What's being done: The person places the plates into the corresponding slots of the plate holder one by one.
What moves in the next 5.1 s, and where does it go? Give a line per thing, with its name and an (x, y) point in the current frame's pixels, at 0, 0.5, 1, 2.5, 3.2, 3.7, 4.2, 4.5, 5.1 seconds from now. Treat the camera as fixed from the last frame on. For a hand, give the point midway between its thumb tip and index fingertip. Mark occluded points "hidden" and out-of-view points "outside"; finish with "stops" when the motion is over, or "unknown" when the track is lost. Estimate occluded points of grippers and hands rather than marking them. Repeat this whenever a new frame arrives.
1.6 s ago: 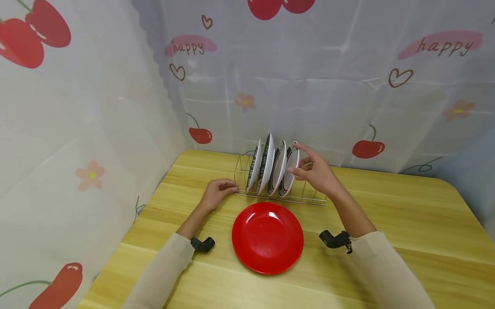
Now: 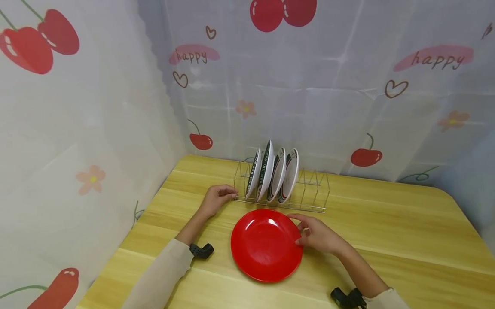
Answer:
red plate: (267, 245) (272, 248) (277, 246) (346, 195) (354, 173) (335, 178) (316, 171) (306, 170) (302, 176)
right hand: (291, 230) (292, 233) (297, 225) (384, 172) (396, 164) (367, 169) (333, 155) (314, 150) (310, 158)

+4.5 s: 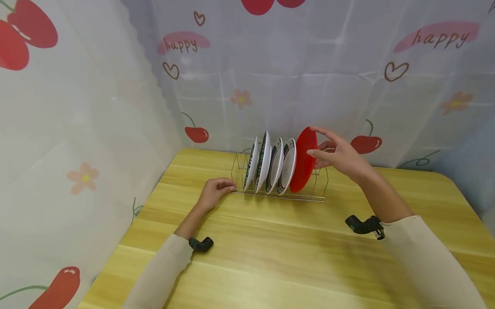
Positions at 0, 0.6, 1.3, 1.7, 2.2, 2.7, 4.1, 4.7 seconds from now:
white plate with red ring and dark green rim: (287, 167) (287, 167) (287, 167) (287, 167) (287, 167) (301, 168) (309, 165) (310, 160)
red plate: (304, 160) (301, 166) (302, 166) (302, 166) (302, 166) (315, 163) (320, 154) (316, 149)
wire plate rack with plates: (278, 182) (278, 182) (278, 182) (278, 182) (281, 182) (288, 184) (289, 187) (290, 189)
left hand: (237, 186) (237, 187) (237, 187) (237, 187) (239, 190) (250, 201) (246, 188) (250, 199)
right hand: (312, 140) (307, 148) (332, 156) (328, 181) (329, 183) (339, 173) (332, 164) (334, 162)

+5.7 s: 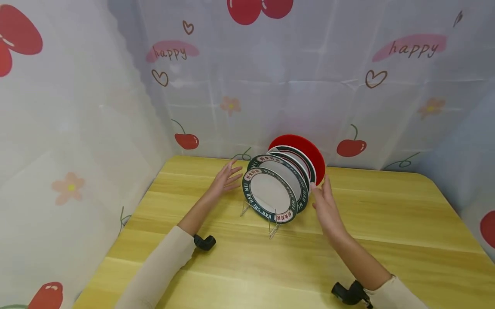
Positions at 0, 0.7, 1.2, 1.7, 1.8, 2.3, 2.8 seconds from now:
white plate with red ring and dark green rim: (299, 160) (298, 159) (296, 157) (290, 156) (290, 156) (285, 155) (285, 156)
red plate: (304, 149) (303, 148) (301, 147) (292, 146) (292, 145) (285, 146) (285, 146)
left hand: (237, 161) (250, 163) (248, 168) (248, 173) (248, 175) (249, 179) (249, 179)
right hand: (323, 177) (311, 185) (317, 184) (320, 182) stops

